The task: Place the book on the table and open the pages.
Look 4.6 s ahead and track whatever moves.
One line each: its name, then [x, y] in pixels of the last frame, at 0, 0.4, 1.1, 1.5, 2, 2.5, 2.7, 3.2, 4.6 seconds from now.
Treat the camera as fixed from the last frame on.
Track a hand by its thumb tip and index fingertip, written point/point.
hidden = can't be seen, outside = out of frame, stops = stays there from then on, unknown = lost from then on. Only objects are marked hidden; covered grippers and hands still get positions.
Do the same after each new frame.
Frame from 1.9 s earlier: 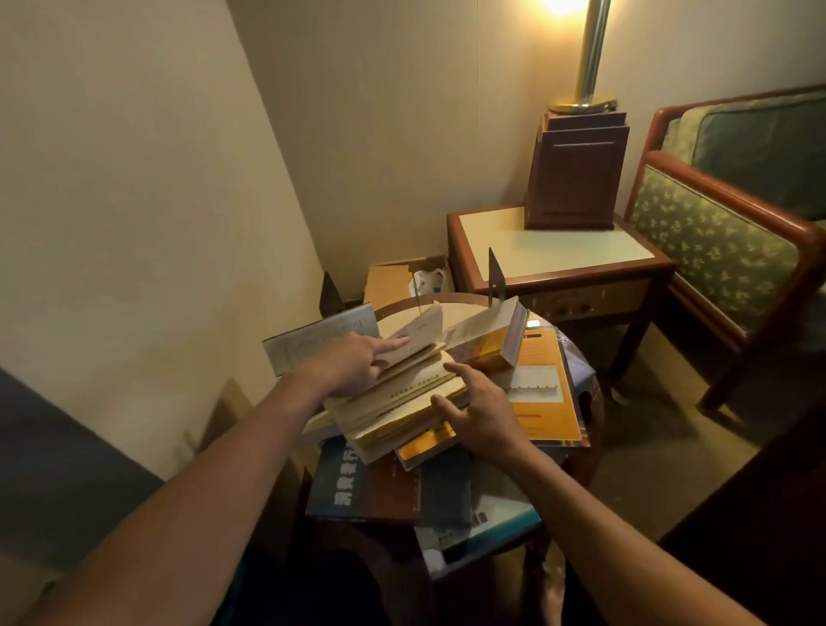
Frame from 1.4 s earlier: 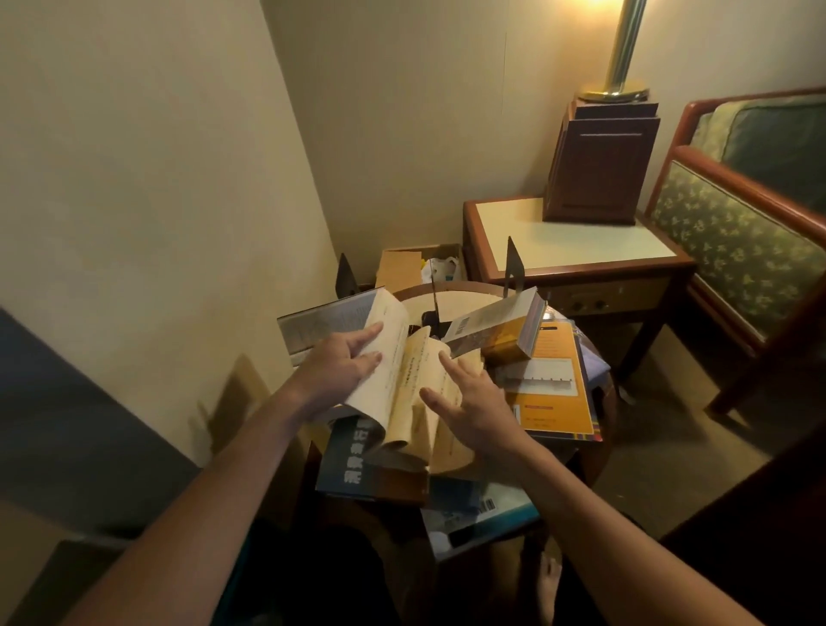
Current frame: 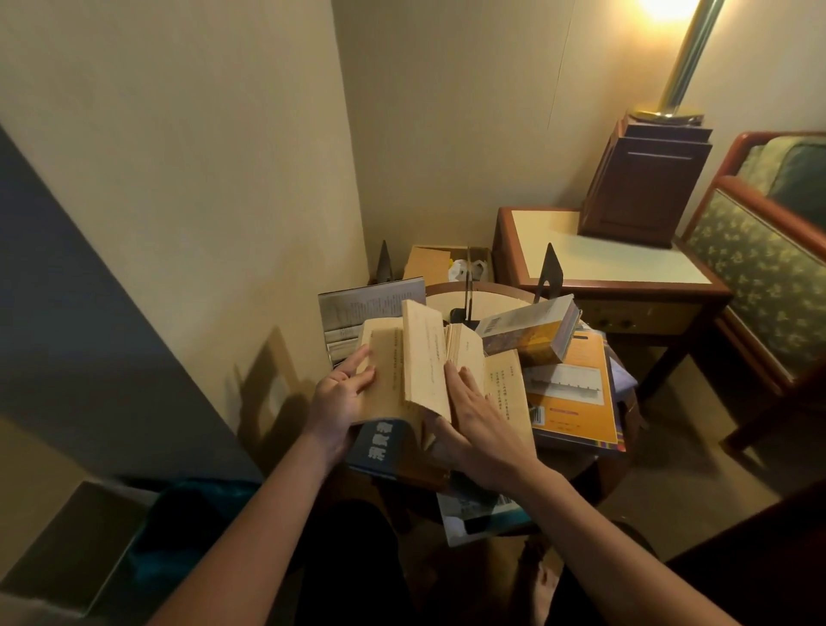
blue paperback with yellowed pages: [432, 381] [423, 394] [418, 407] [418, 405] [421, 406] [421, 405] [423, 404] [425, 404] [429, 402]
left hand: [370, 368]/[372, 344] [387, 378]/[356, 345] [393, 387]/[397, 356] [391, 426]/[384, 400] [390, 378]/[390, 356] [373, 416]/[368, 389] [382, 398]/[371, 367] [380, 403]/[370, 365] [394, 396]/[352, 342]
right hand: [422, 408]/[447, 355] [405, 387]/[401, 357] [407, 400]/[409, 356] [406, 401]/[409, 360] [407, 400]/[410, 359] [407, 401]/[411, 358] [408, 401]/[412, 358] [415, 401]/[432, 343] [402, 397]/[390, 363]

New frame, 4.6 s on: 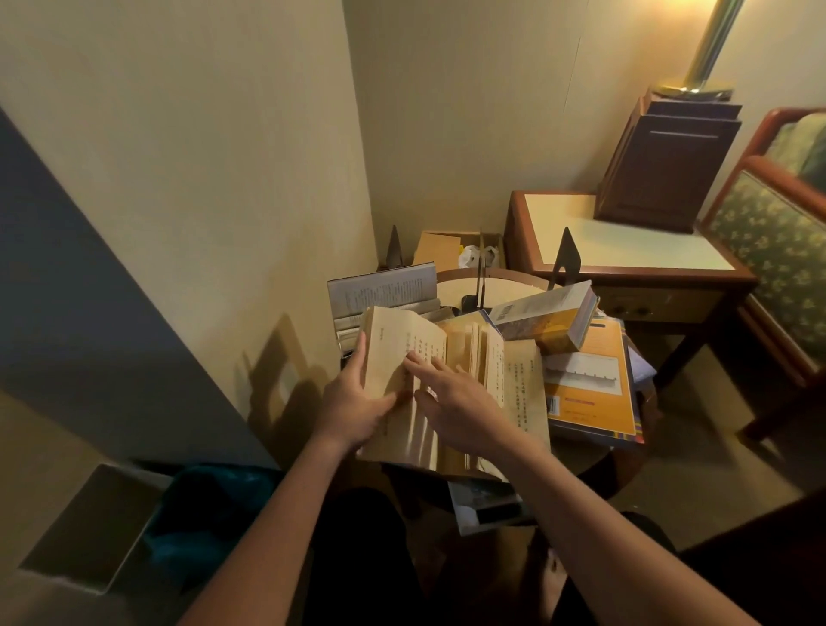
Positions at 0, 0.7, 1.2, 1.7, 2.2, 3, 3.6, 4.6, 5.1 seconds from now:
blue paperback with yellowed pages: [441, 390] [452, 386] [454, 387] [456, 386] [456, 386] [455, 386] [456, 384] [465, 379] [466, 381]
left hand: [406, 384]/[363, 328] [401, 385]/[375, 348] [400, 371]/[408, 338] [405, 386]/[408, 355] [411, 440]/[411, 404] [411, 407]/[382, 370] [399, 389]/[365, 342] [409, 371]/[372, 333] [418, 355]/[426, 328]
right hand: [414, 385]/[402, 350] [434, 390]/[439, 345] [436, 386]/[441, 345] [435, 386]/[441, 346] [435, 387]/[442, 347] [433, 388]/[442, 346] [482, 384]/[508, 341] [442, 379]/[432, 344] [438, 378]/[436, 344]

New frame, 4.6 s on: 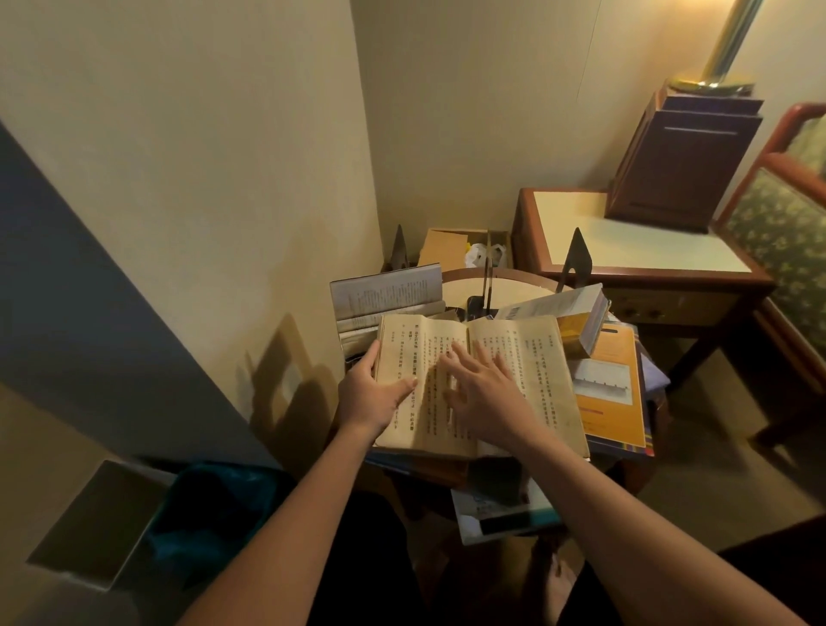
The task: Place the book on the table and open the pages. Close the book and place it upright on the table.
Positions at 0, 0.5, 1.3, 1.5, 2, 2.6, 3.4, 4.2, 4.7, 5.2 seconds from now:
blue paperback with yellowed pages: [470, 386] [471, 388] [472, 389] [471, 389] [471, 388] [471, 389] [472, 389] [482, 380] [517, 377] [501, 365]
left hand: [413, 377]/[376, 337] [423, 361]/[430, 332] [415, 368]/[418, 335] [419, 375]/[421, 345] [416, 397]/[419, 364] [416, 426]/[414, 392] [417, 406]/[397, 366] [435, 365]/[435, 316] [516, 394]/[530, 364] [496, 330]/[471, 291]
right hand: [447, 386]/[436, 349] [443, 384]/[441, 349] [443, 387]/[442, 351] [443, 387]/[440, 350] [443, 389]/[442, 351] [443, 391]/[442, 352] [508, 402]/[515, 366] [529, 379]/[533, 322] [530, 361]/[548, 309] [542, 351]/[534, 314]

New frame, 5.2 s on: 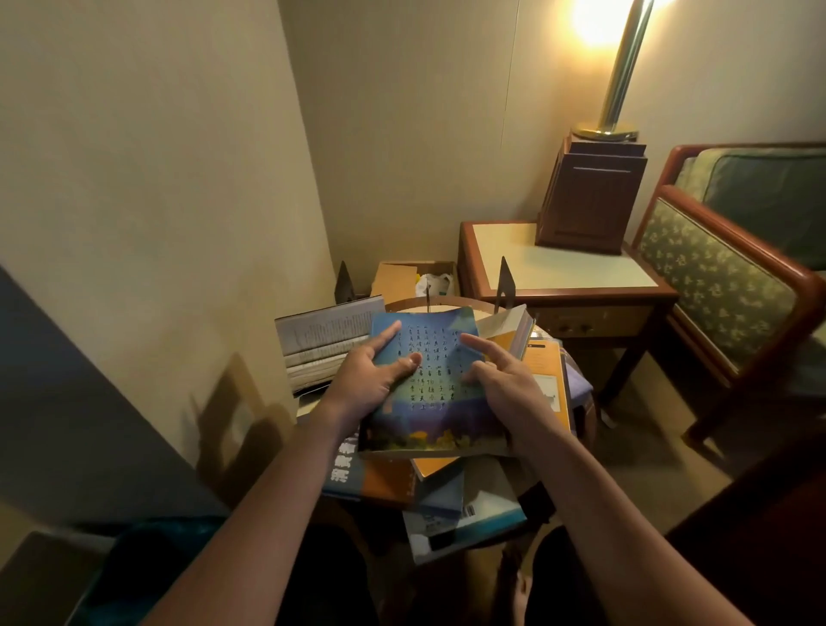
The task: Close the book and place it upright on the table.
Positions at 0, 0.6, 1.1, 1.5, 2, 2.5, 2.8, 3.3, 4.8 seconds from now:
blue paperback with yellowed pages: [430, 383] [432, 386] [408, 346] [412, 359] [410, 354] [416, 382] [410, 403] [335, 295] [363, 292]
left hand: [421, 352]/[401, 319] [424, 353]/[411, 315] [394, 304]/[373, 277] [403, 325]/[380, 283] [398, 314]/[373, 275] [379, 336]/[373, 308] [373, 354]/[387, 337] [309, 246]/[327, 235] [351, 279]/[358, 266]
right hand: [463, 367]/[455, 335] [462, 334]/[452, 313] [443, 352]/[436, 325] [451, 326]/[445, 301] [448, 316]/[446, 291] [455, 353]/[439, 328] [436, 358]/[413, 334] [409, 341]/[409, 313] [382, 340]/[378, 317]

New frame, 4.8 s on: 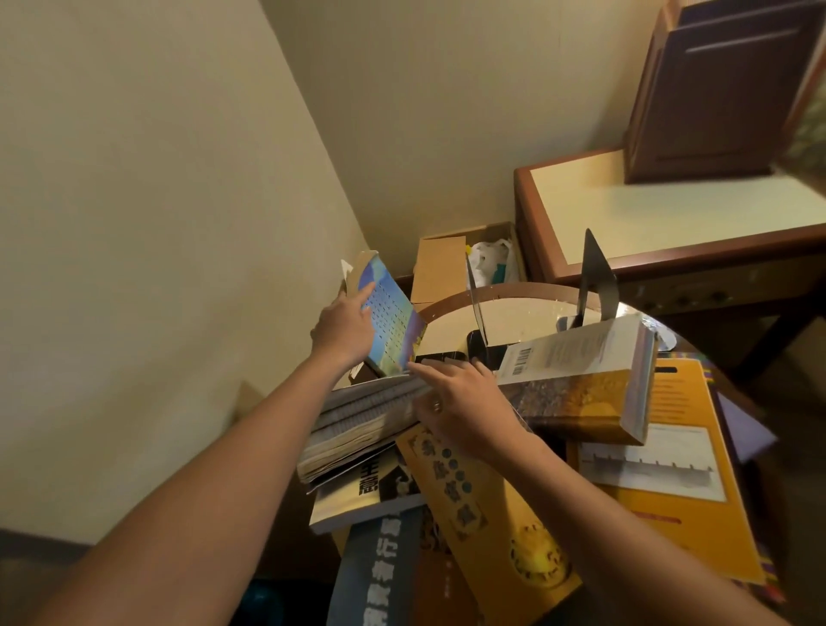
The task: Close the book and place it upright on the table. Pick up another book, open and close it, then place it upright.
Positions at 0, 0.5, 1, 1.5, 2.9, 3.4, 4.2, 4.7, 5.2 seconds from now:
blue paperback with yellowed pages: [385, 316] [383, 314] [392, 294] [379, 314] stops
book with gray-white pages: [364, 423] [364, 423] [364, 423] [364, 423] [369, 395] [367, 394] [405, 428] [456, 466] [469, 472]
left hand: [363, 305]/[372, 281] [356, 314]/[368, 285] [376, 329]/[386, 299] [346, 396]/[352, 357] [306, 392]/[335, 364] [313, 385]/[333, 358] [304, 440]/[306, 412] [355, 512]/[356, 490] [373, 560]/[372, 516]
right hand: [414, 396]/[406, 359] [409, 394]/[407, 351] [408, 393]/[409, 328] [428, 442]/[433, 367] [361, 456]/[346, 409] [357, 449]/[360, 441] [466, 465]/[448, 452] [520, 544]/[529, 488] [587, 501]/[569, 447]

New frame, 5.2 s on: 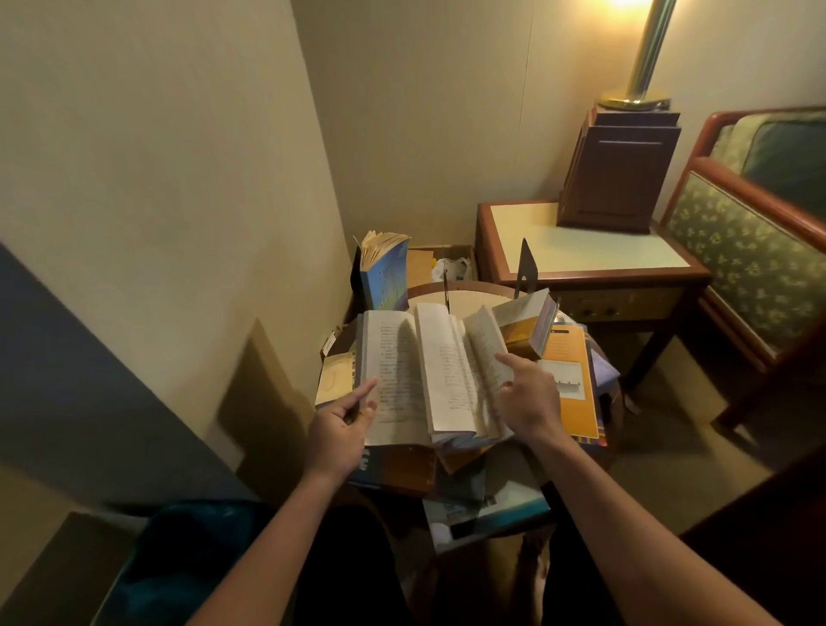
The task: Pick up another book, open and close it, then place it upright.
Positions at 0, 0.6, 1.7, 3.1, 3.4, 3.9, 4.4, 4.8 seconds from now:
book with gray-white pages: [432, 377] [430, 381] [426, 381] [425, 392] stops
left hand: [374, 398]/[376, 373] [376, 398]/[384, 372] [383, 397]/[357, 372] [384, 373]/[384, 340] [385, 425]/[383, 393] [386, 374]/[383, 346] [388, 426]/[377, 394] [386, 391]/[356, 367]
right hand: [505, 377]/[498, 351] [437, 461]/[455, 359] [407, 397]/[403, 359] [412, 396]/[408, 363] stops

